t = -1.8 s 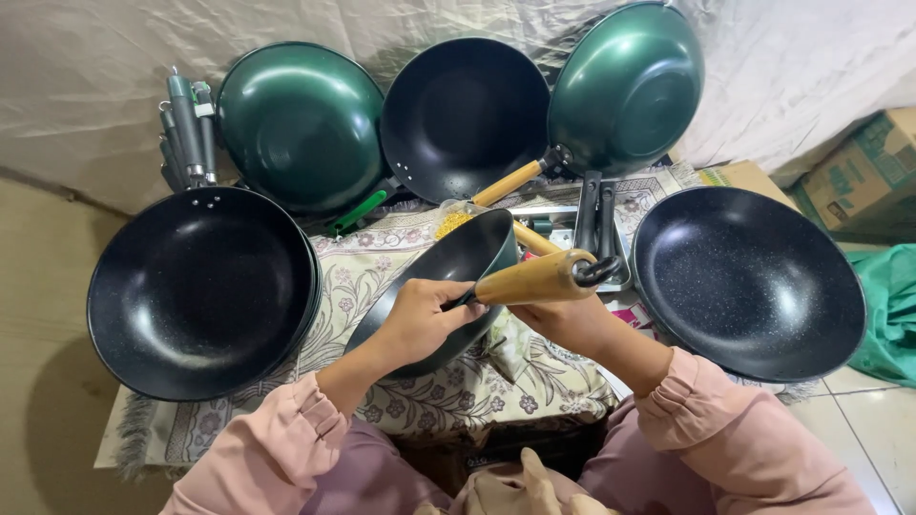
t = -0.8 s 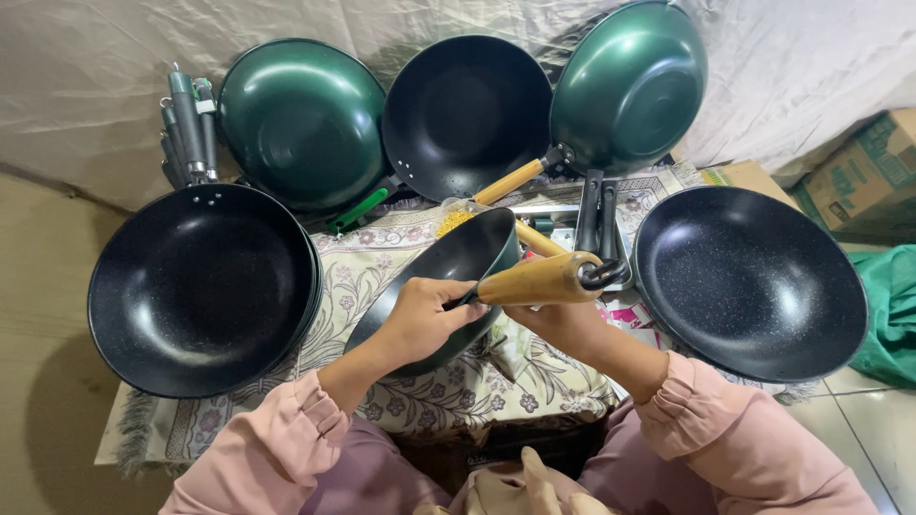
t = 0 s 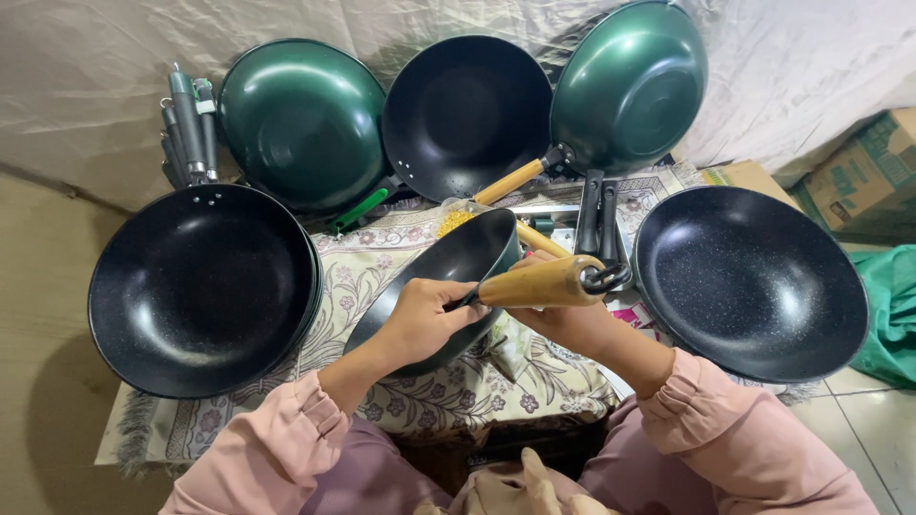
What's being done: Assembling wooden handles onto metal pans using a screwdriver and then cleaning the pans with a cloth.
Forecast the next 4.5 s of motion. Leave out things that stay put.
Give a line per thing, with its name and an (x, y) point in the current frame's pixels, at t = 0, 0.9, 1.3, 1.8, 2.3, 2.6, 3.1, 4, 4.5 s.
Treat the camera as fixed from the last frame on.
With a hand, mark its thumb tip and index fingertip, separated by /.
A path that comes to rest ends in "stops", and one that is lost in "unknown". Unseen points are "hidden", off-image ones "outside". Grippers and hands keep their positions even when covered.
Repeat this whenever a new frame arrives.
right hand: (494, 305)/(497, 278) (497, 303)/(502, 279) (496, 303)/(504, 273) (505, 288)/(528, 267) (541, 379)/(538, 382) (534, 371)/(531, 372) (531, 366)/(529, 369) (500, 301)/(495, 270) (500, 308)/(498, 275)

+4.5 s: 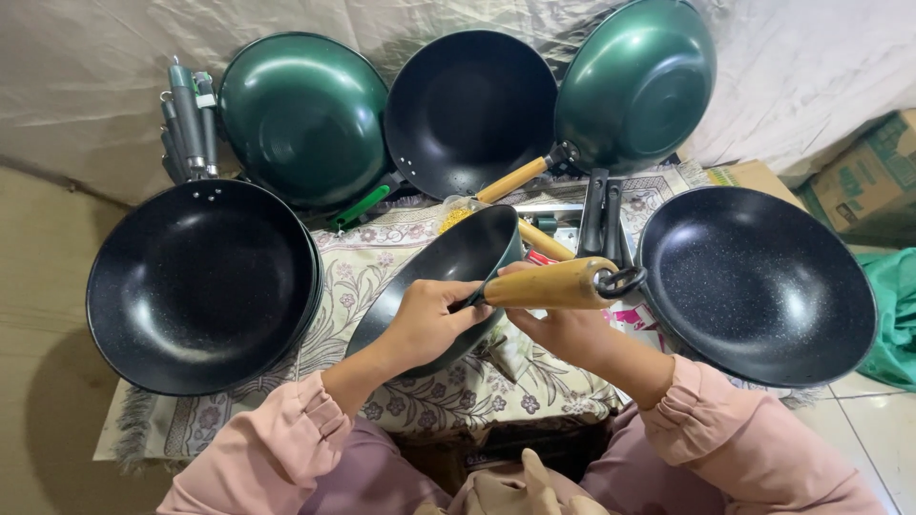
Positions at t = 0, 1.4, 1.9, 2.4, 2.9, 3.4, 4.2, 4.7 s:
right hand: (503, 309)/(502, 276) (505, 291)/(517, 298) (495, 287)/(507, 288) (500, 295)/(507, 289) (505, 298)/(507, 294) (504, 298)/(506, 274) (502, 299)/(503, 285) (510, 300)/(509, 298)

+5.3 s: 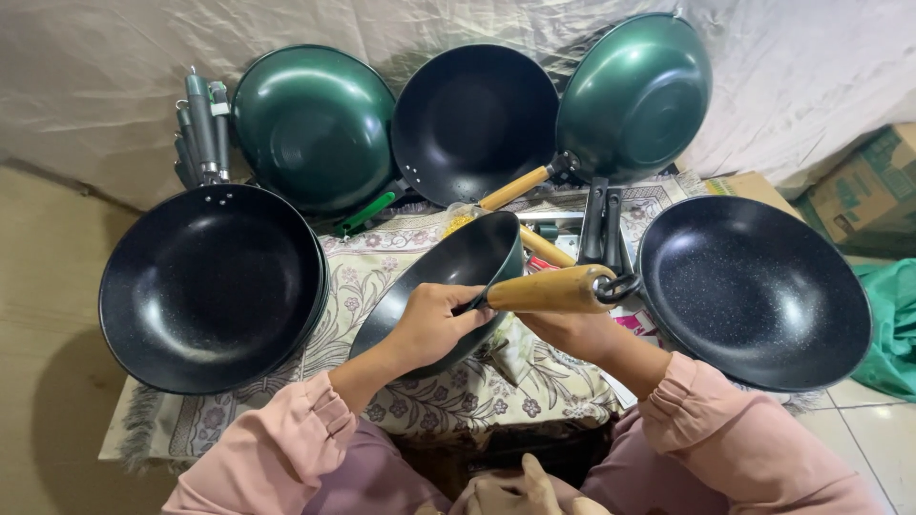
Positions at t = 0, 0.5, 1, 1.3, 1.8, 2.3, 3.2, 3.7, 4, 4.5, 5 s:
left hand: (490, 314)/(495, 291) (489, 313)/(494, 290) (490, 320)/(494, 293) (490, 318)/(493, 293) (488, 316)/(489, 293) (492, 314)/(493, 292) (489, 312)/(496, 287) (488, 310)/(495, 288) (489, 312)/(496, 288) (491, 310)/(493, 280) (489, 301)/(486, 270)
right hand: (501, 301)/(492, 297) (503, 313)/(507, 294) (544, 277)/(516, 274) (505, 315)/(509, 299) (495, 307)/(505, 298) (497, 297)/(499, 298) (506, 298)/(510, 291) (494, 301)/(504, 303) (497, 298)/(502, 305) (521, 279)/(512, 228) (572, 331)/(572, 329)

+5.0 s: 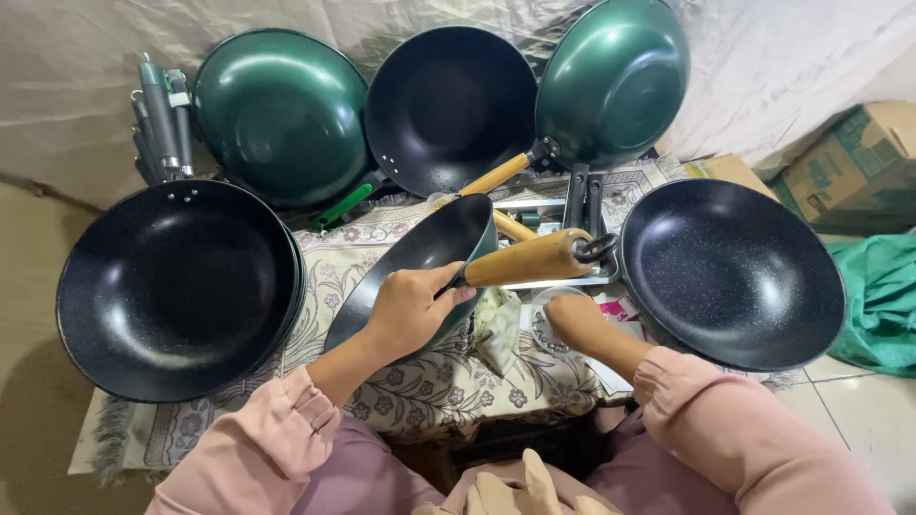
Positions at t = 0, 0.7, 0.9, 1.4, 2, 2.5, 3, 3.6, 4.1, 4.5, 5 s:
green wok with black interior and wooden handle: (419, 262) (419, 259) (419, 259) (416, 266) (420, 275) (418, 274) (408, 283) stops
left hand: (473, 291)/(470, 260) (468, 300)/(471, 260) (470, 299)/(472, 261) (480, 303)/(472, 227) (492, 318)/(476, 229) (476, 326)/(456, 309) (473, 320)/(452, 320) (474, 323)/(455, 327) (473, 323)/(455, 324) (475, 323)/(457, 324) (476, 321)/(465, 309)
right hand: (557, 318)/(557, 317) (558, 315)/(555, 315) (556, 315)/(554, 315) (548, 284)/(553, 293) (496, 230)/(484, 227) (496, 211)/(483, 209) (470, 261)/(467, 260) (474, 314)/(464, 312) (474, 310)/(469, 307) (474, 309)/(471, 311) (480, 295)/(485, 297)

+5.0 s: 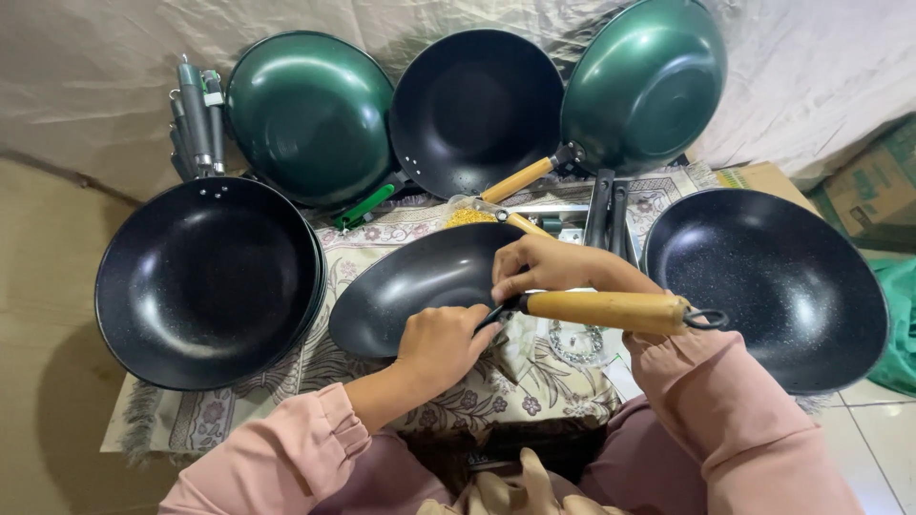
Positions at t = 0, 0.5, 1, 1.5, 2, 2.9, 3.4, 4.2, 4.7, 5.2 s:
left hand: (492, 325)/(482, 313) (484, 324)/(474, 308) (480, 307)/(472, 295) stops
right hand: (497, 299)/(502, 302) (562, 262)/(575, 267) (580, 333)/(577, 329) (565, 338)/(554, 335) (570, 333)/(565, 333) (585, 348)/(582, 345) (579, 334)/(577, 335) (578, 327)/(577, 327) stops

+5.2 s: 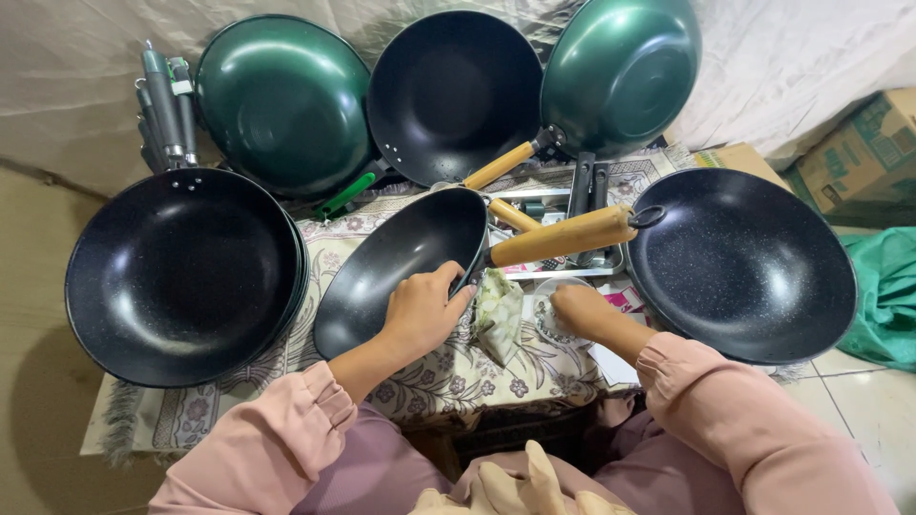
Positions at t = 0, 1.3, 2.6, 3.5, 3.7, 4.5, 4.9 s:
right hand: (560, 317)/(562, 308) (485, 283)/(484, 272) stops

